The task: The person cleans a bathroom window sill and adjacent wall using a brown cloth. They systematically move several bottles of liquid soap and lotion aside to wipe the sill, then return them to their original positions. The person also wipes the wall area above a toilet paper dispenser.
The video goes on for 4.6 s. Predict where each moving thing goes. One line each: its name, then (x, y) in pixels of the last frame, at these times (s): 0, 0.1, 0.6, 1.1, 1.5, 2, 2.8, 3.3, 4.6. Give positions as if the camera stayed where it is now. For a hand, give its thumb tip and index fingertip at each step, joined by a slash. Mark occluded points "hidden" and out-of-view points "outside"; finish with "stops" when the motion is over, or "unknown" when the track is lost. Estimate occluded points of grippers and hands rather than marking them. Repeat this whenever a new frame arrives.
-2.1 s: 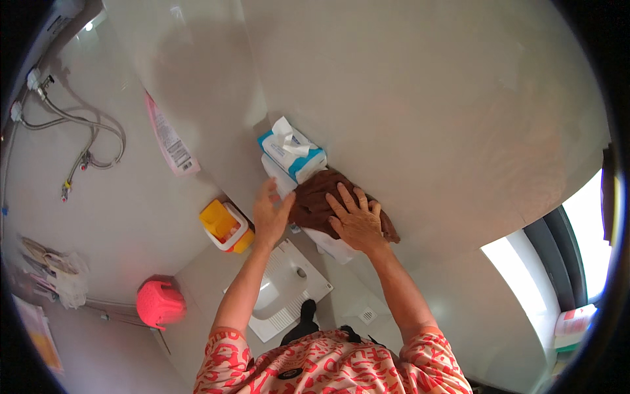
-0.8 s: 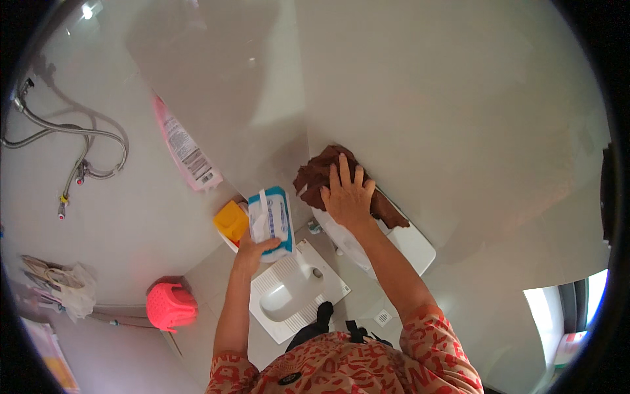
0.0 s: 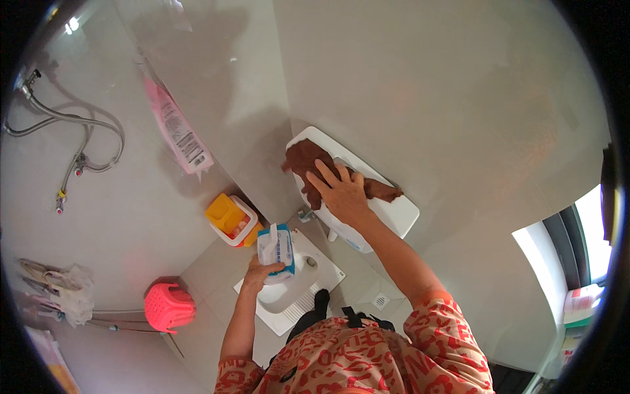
brown cloth: (321, 170) (331, 184) (367, 188) (310, 157) (326, 180) (368, 225) (363, 191) (335, 158) (324, 140)
blue and white tissue pack: (276, 252) (276, 257) (269, 275) (263, 296) (263, 296) (268, 303) (261, 315) (243, 277) (239, 231)
left hand: (284, 266)/(275, 250) (284, 270)/(276, 254) (277, 287)/(261, 270) (271, 305)/(250, 284) (271, 305)/(254, 282) (276, 313)/(258, 289) (271, 323)/(252, 304) (247, 291)/(228, 265) (237, 247)/(234, 224)
right hand: (328, 193)/(313, 175) (342, 204)/(328, 185) (370, 203)/(373, 178) (314, 173)/(305, 168) (331, 202)/(333, 201) (377, 241)/(374, 238) (357, 205)/(348, 188) (329, 168)/(322, 152) (320, 149)/(321, 136)

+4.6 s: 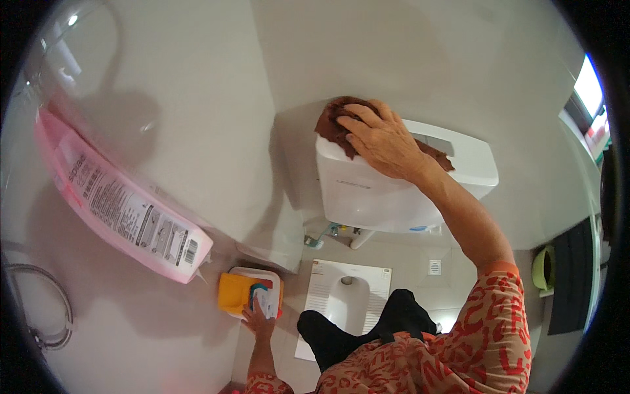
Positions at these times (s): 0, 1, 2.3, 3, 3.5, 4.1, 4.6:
brown cloth: (354, 125) (432, 154) outside (240, 19) (240, 114) hidden hidden
left hand: (273, 317)/(253, 297) (311, 291)/(299, 274) (111, 66)/(51, 49) (107, 89)/(42, 68) (115, 78)/(59, 50) (115, 98)/(61, 65) (121, 113)/(56, 97)
right hand: (354, 139)/(346, 122) (426, 170)/(422, 144) outside (229, 30)/(250, 1) (236, 115)/(246, 86) unknown

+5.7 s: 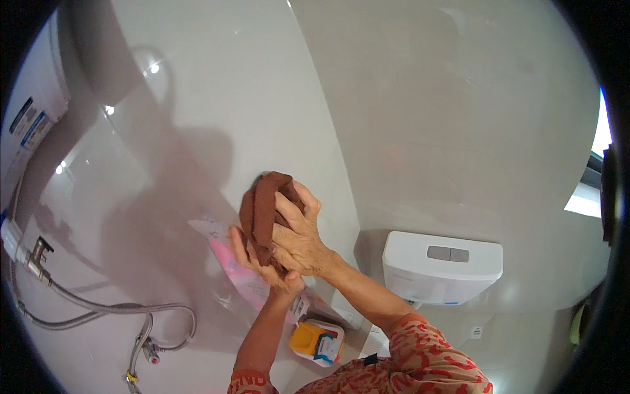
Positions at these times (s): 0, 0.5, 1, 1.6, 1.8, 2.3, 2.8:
brown cloth: (266, 212) (340, 200) (350, 245) (295, 235) (329, 241) (345, 263) (331, 216)
left hand: (291, 277)/(247, 235) (289, 263)/(239, 239) (282, 249)/(245, 233) (297, 290)/(261, 258) (319, 281)/(290, 254) (317, 280)/(289, 262) (314, 281)/(286, 267)
right hand: (265, 242)/(259, 220) (332, 208)/(344, 187) (346, 240)/(355, 229) (287, 253)/(291, 221) (322, 252)/(332, 230) (342, 259)/(349, 249) (322, 226)/(329, 204)

